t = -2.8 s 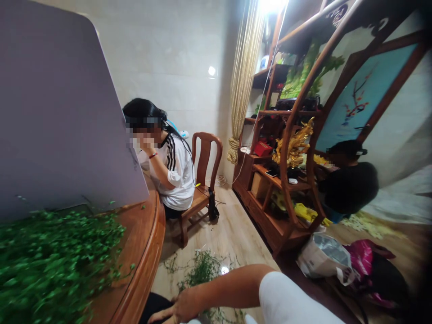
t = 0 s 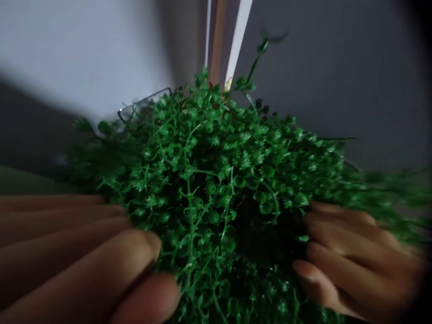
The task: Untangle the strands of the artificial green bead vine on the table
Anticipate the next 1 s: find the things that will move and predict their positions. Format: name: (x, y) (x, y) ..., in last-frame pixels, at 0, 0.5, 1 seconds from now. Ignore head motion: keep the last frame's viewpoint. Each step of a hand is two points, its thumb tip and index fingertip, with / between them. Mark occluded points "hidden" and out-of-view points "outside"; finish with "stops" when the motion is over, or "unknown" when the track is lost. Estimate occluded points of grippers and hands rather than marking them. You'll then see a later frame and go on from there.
artificial green bead vine bundle: (219, 198) (237, 214) (228, 216)
right hand: (301, 260)/(342, 285) (296, 260)/(345, 301) (313, 288)/(334, 291)

